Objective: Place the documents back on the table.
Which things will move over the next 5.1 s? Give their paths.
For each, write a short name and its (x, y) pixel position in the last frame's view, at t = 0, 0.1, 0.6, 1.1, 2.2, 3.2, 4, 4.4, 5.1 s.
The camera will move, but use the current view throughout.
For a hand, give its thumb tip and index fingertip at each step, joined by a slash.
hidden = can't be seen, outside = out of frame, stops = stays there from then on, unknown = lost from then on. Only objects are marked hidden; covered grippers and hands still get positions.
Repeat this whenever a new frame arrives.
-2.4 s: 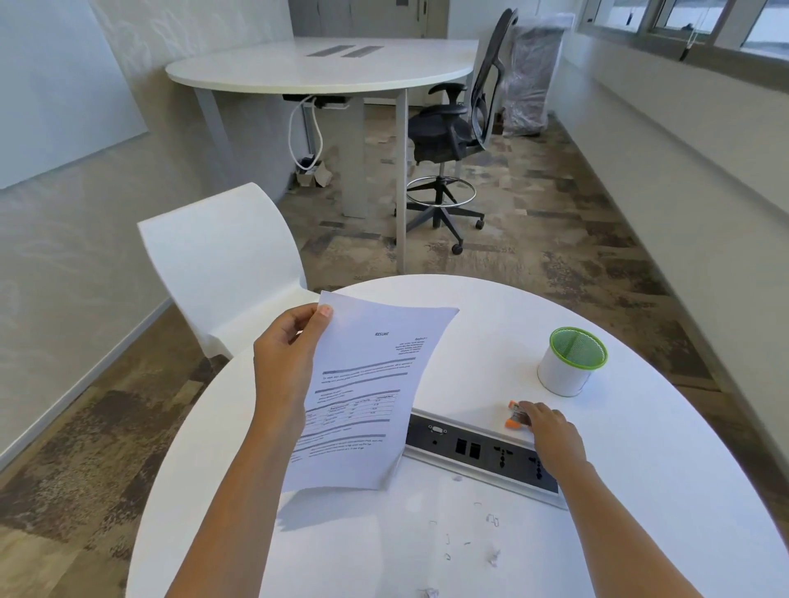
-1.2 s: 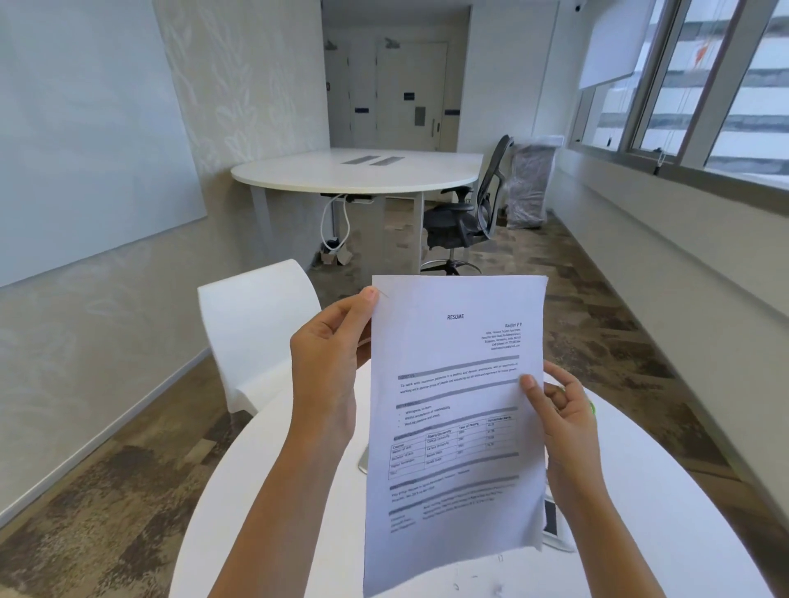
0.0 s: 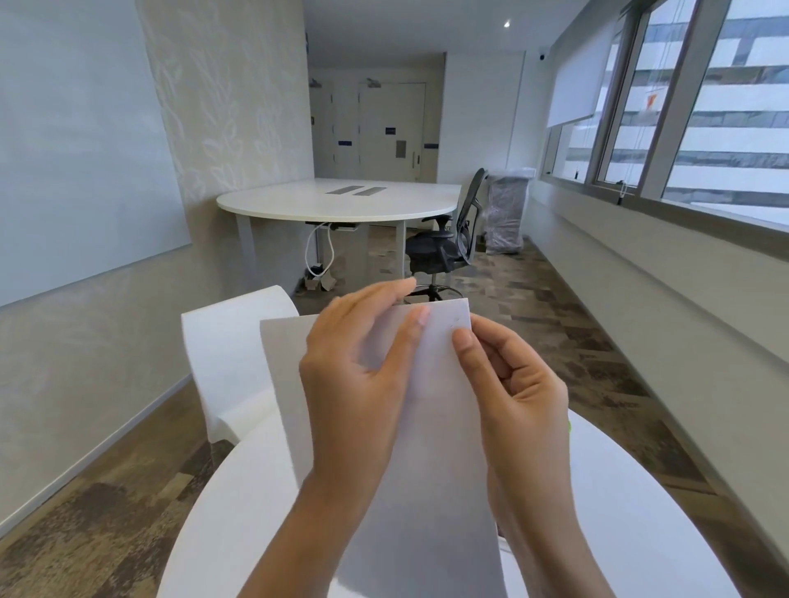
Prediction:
printed white documents: (419, 456) (417, 457) (416, 456) (402, 392) (403, 400) (406, 396) (383, 407) (378, 413) (378, 419)
left hand: (423, 305)/(417, 282) (433, 303)/(435, 290) (438, 300)/(435, 306) (438, 335)/(433, 310) (301, 323)/(310, 306) (318, 425)/(320, 411) (307, 416)/(314, 411) (308, 418)/(308, 416) (324, 462)/(311, 448)
right hand: (458, 336)/(448, 320) (456, 339)/(441, 323) (439, 336)/(431, 339) (472, 308)/(450, 305) (487, 406)/(491, 401) (465, 434)/(464, 415) (431, 436)/(441, 429) (429, 437)/(436, 426) (439, 465)/(440, 449)

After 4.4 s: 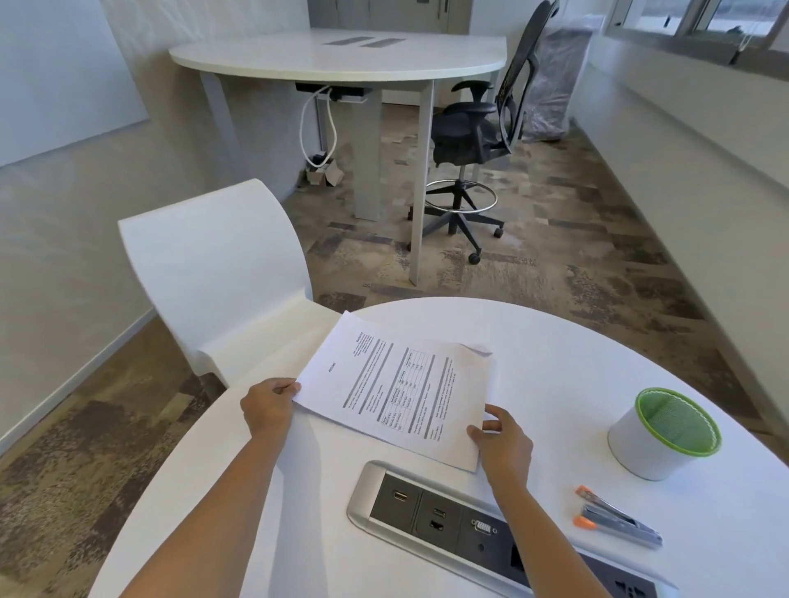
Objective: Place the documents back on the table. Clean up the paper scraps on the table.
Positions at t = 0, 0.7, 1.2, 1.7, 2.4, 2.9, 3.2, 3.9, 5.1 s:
left hand: (295, 388)/(295, 384) (316, 466)/(298, 437) outside outside outside outside outside outside outside
right hand: (475, 426)/(484, 408) (494, 481)/(494, 451) outside outside outside outside outside outside outside

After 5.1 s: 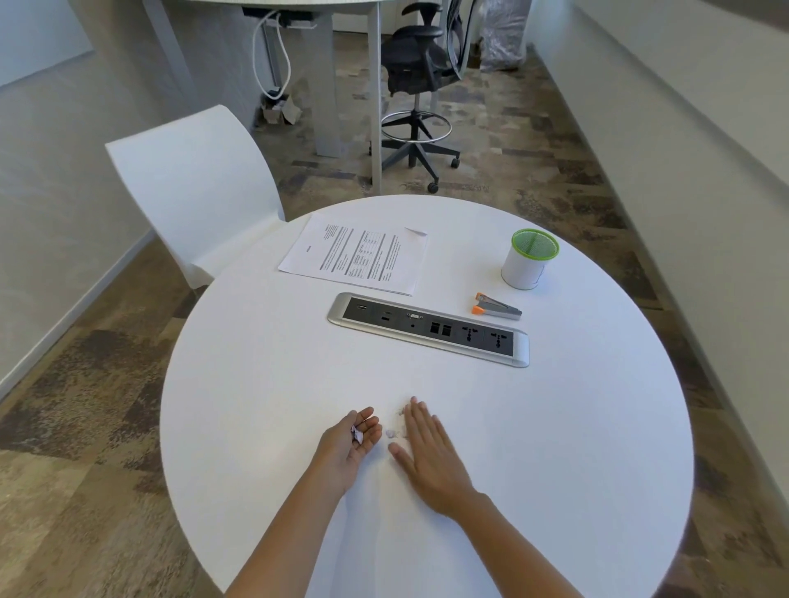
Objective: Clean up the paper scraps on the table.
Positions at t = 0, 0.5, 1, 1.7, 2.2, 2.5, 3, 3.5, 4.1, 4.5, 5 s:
bunch of small paper scraps: (356, 435) (361, 447) (371, 450) (372, 435) (359, 434) (359, 434) (355, 439) (366, 447) (380, 438) (369, 434) (372, 435)
left hand: (358, 413)/(375, 415) (362, 427)/(379, 428) (373, 431)/(393, 432) (381, 422)/(391, 419) (365, 424)/(374, 417) (363, 424)/(375, 418) (359, 427)/(369, 422) (374, 436)/(384, 435) (387, 428)/(393, 427) (381, 420)/(387, 420) (383, 422)/(388, 421)
right hand: (396, 445)/(411, 400) (407, 473)/(398, 449) (418, 428)/(406, 422) (443, 422)/(427, 408) (423, 449)/(417, 425) (401, 449)/(396, 450) (398, 481)/(392, 474) (401, 451)/(397, 446) (396, 427)/(389, 423) (415, 458)/(400, 444) (413, 469)/(406, 474)

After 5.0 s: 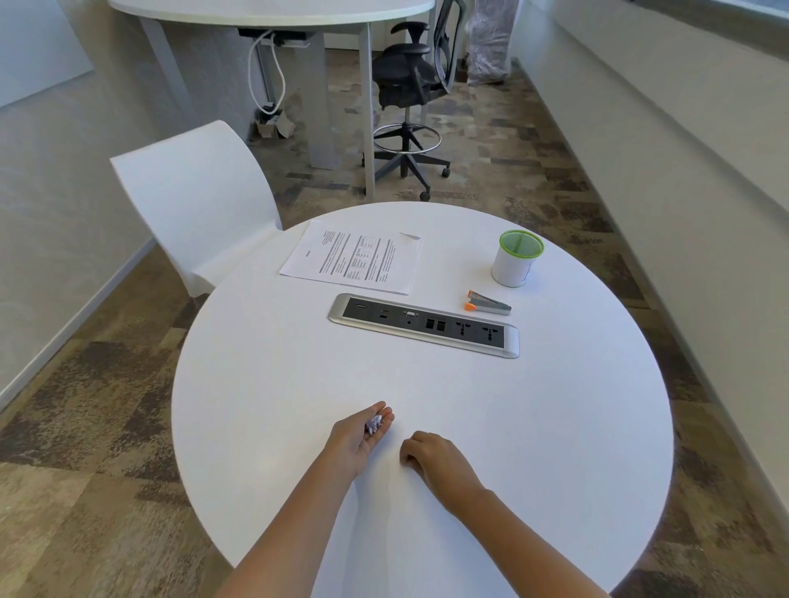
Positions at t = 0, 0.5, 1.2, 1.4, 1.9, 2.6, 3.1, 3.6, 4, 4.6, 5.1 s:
bunch of small paper scraps: (374, 424) (380, 434) (381, 431) (381, 432) (395, 439) (375, 428) (384, 423) (390, 407) (390, 411) (400, 401) (437, 322)
left hand: (384, 409)/(388, 409) (389, 421)/(398, 420) (384, 417)/(397, 418) (385, 419)/(397, 419) (401, 428)/(410, 431) (377, 414)/(390, 414) (387, 411)/(400, 412) (394, 393)/(407, 394) (392, 397)/(407, 397) (404, 392)/(412, 391) (435, 309)/(450, 305)
right hand: (412, 452)/(406, 458) (420, 431)/(423, 421) (422, 451)/(423, 451) (417, 482)/(419, 471) (412, 422)/(408, 426) (415, 456)/(416, 452) (436, 430)/(421, 440) (425, 418)/(422, 416) (420, 446)/(419, 449) (421, 392)/(410, 394) (461, 320)/(453, 314)

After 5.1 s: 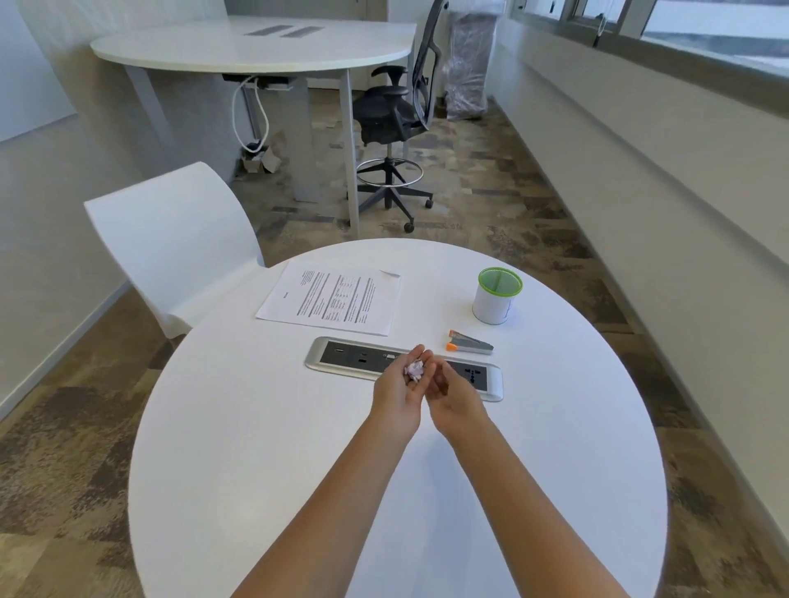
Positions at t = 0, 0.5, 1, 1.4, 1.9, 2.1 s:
bunch of small paper scraps: (414, 370) (437, 352) (455, 338) (467, 329) (513, 272) (507, 281)
left hand: (412, 356)/(427, 352) (448, 288)/(467, 289) (460, 273)/(474, 273) (429, 298)/(432, 298) (412, 325)/(406, 341) (411, 333)/(402, 341)

